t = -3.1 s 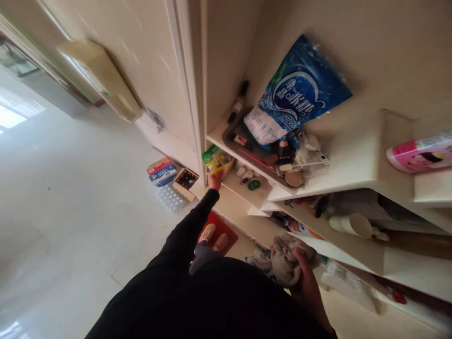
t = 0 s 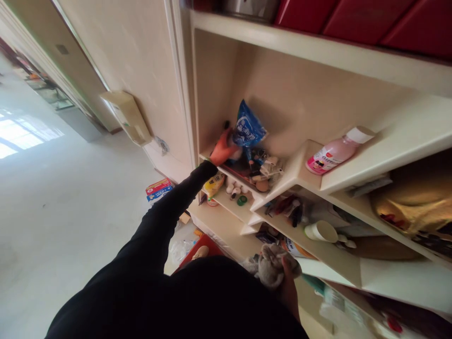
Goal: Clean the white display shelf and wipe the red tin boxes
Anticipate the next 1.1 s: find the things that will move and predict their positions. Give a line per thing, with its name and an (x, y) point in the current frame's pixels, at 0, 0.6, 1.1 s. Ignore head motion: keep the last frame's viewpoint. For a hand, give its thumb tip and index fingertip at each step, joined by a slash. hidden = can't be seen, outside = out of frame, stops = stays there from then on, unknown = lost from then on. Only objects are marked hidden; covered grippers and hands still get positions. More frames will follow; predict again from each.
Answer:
blue and white plastic pouch: (248, 129) (229, 128) (229, 130)
grey cleaning cloth: hidden (259, 252) (250, 225)
left hand: (239, 147)/(234, 129) (223, 131)/(227, 136) (222, 140)/(228, 134)

